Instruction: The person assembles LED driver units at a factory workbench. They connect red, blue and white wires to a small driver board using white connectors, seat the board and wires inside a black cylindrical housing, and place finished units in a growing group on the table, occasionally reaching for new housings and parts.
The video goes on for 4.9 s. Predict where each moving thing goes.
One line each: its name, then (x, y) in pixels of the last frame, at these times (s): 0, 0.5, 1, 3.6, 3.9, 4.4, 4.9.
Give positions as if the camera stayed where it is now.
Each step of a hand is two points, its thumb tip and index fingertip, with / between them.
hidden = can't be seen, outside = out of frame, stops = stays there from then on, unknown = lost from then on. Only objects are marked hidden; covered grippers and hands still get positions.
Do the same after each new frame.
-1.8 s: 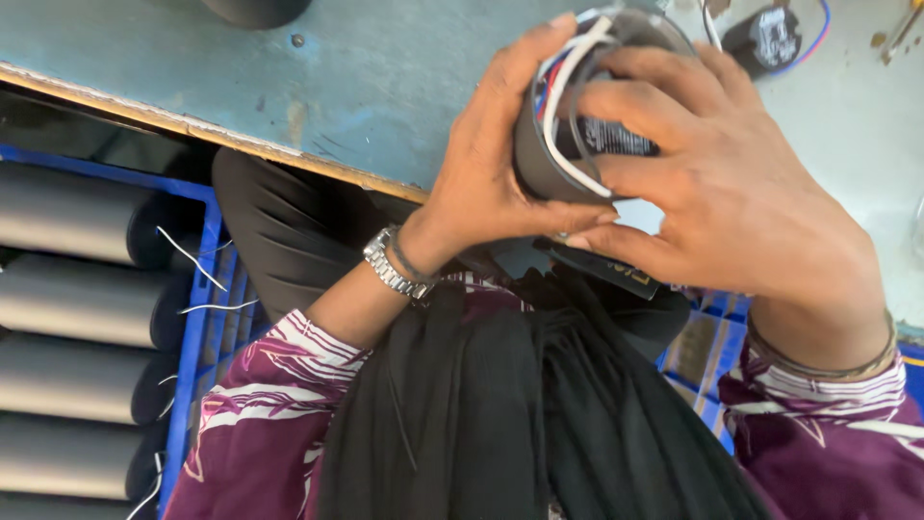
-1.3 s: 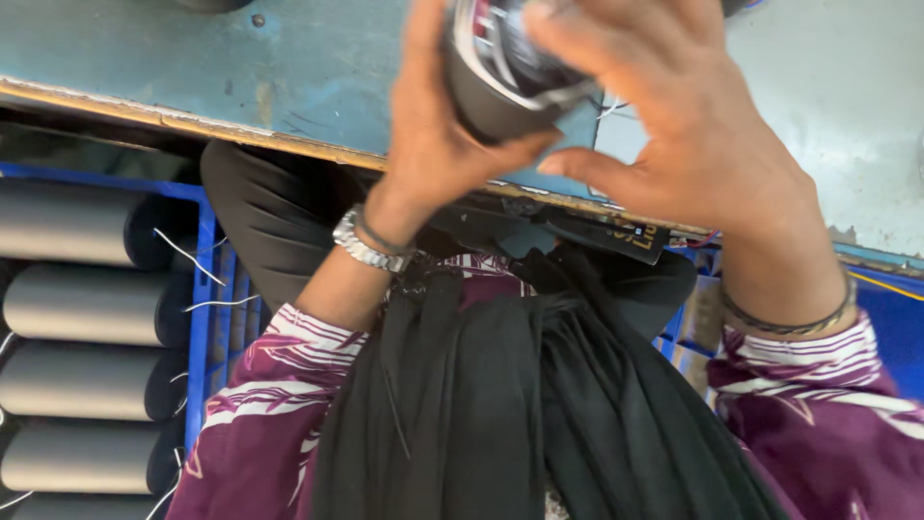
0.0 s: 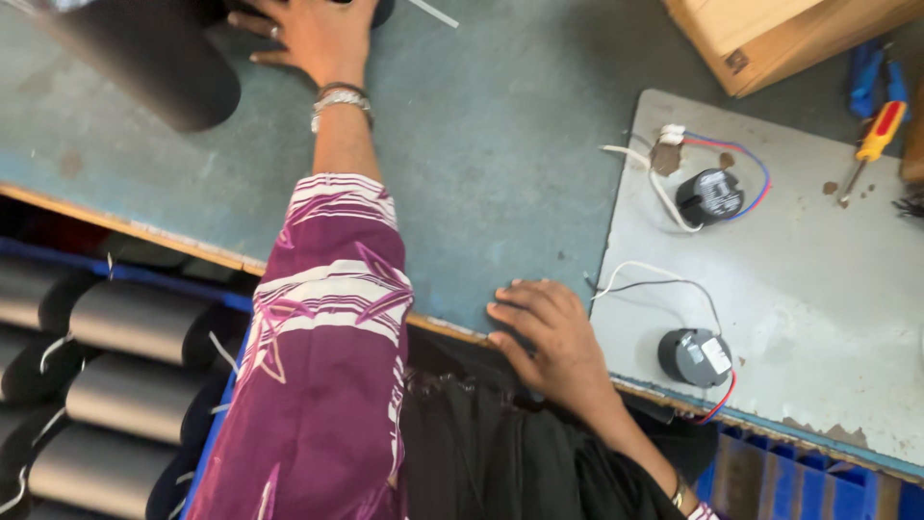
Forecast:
black cylindrical housing: hidden outside outside (461, 217) stops
round black LED driver with wires and white connector: (694, 355) (694, 355) (694, 355) (646, 287) (628, 274) stops
right hand: (495, 338)/(494, 309) (489, 347)/(490, 324) (482, 342)/(483, 330) (800, 157)/(750, 144) (685, 153)/(678, 116) (637, 167)/(650, 128) (607, 200)/(621, 162)

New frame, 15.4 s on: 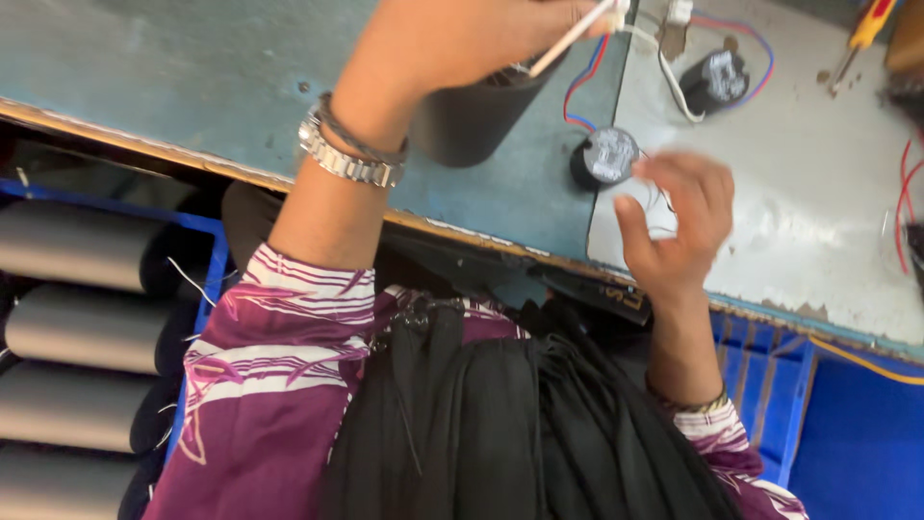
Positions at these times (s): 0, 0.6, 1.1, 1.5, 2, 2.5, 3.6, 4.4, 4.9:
black cylindrical housing: (479, 108) (490, 100) (579, 129) (597, 186) (580, 193) (590, 194) (584, 193) (605, 194) (585, 192)
round black LED driver with wires and white connector: (605, 157) (611, 159) (706, 166) (813, 174) (666, 171) (622, 187) (608, 191) (601, 199) (589, 194)
left hand: (584, 22)/(568, 11) (614, 15)/outside (661, 113)/(680, 33) (661, 168)/(671, 81) (644, 149)/(655, 101) (577, 116)/(606, 107) (682, 72)/(625, 122) (641, 130)/(648, 99) (562, 139)/(574, 96)
right hand: (613, 200)/(640, 179) (595, 175)/(622, 128) (726, 115)/(755, 94) (783, 195)/(812, 147) (625, 222)/(684, 155) (602, 233)/(639, 166) (591, 252)/(639, 213) (577, 248)/(623, 209) (567, 248)/(612, 212)

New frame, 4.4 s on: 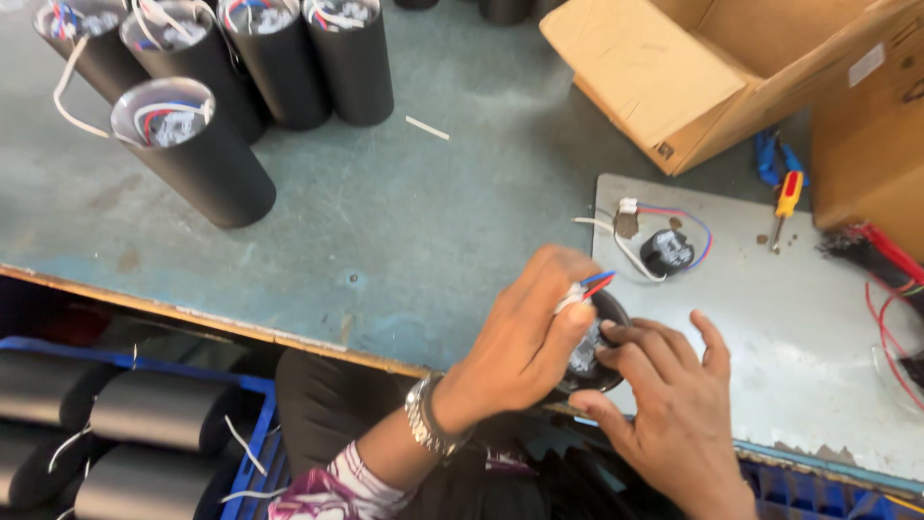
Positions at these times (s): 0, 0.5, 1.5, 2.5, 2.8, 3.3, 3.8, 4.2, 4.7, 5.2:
left hand: (585, 302)/(591, 279) (540, 307)/(545, 276) (558, 312)/(577, 295) (558, 317)/(574, 296) (558, 318)/(575, 297) (560, 317)/(575, 298) (560, 317)/(576, 297) (551, 324)/(574, 296) (557, 321)/(575, 276) (543, 331)/(552, 278)
right hand: (572, 394)/(607, 357) (565, 394)/(602, 360) (564, 389)/(597, 356) (562, 390)/(599, 361) (562, 392)/(600, 362) (563, 392)/(601, 360) (564, 393)/(602, 360) (564, 393)/(602, 360) (624, 386)/(640, 339) (602, 306)/(597, 291)

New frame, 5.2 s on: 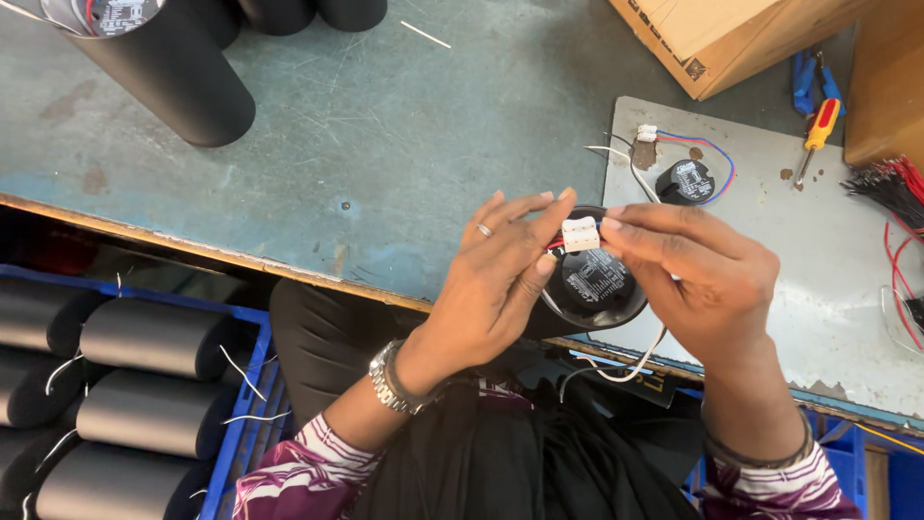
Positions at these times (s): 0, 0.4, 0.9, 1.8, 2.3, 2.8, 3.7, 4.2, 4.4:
black cylindrical housing: (580, 277) (583, 276) (587, 273) (586, 273) (575, 273) (590, 263) (281, 74) stops
round black LED driver with wires and white connector: (593, 277) (595, 272) (598, 272) (601, 280) (606, 277) (620, 267) hidden hidden hidden
left hand: (551, 264)/(565, 207) (546, 268)/(542, 254) (619, 345)/(532, 273) (599, 357)/(530, 280) (529, 310)/(535, 203) (577, 335)/(533, 222) (447, 193)/(372, 139) (443, 198)/(383, 140) (440, 198)/(379, 143)
right hand: (615, 240)/(613, 222) (608, 213)/(614, 218) (614, 232)/(589, 226) (645, 262)/(620, 231) (684, 287)/(674, 246) (658, 308)/(659, 285) (664, 294)/(657, 277) (647, 304)/(642, 290) (635, 310)/(633, 299)

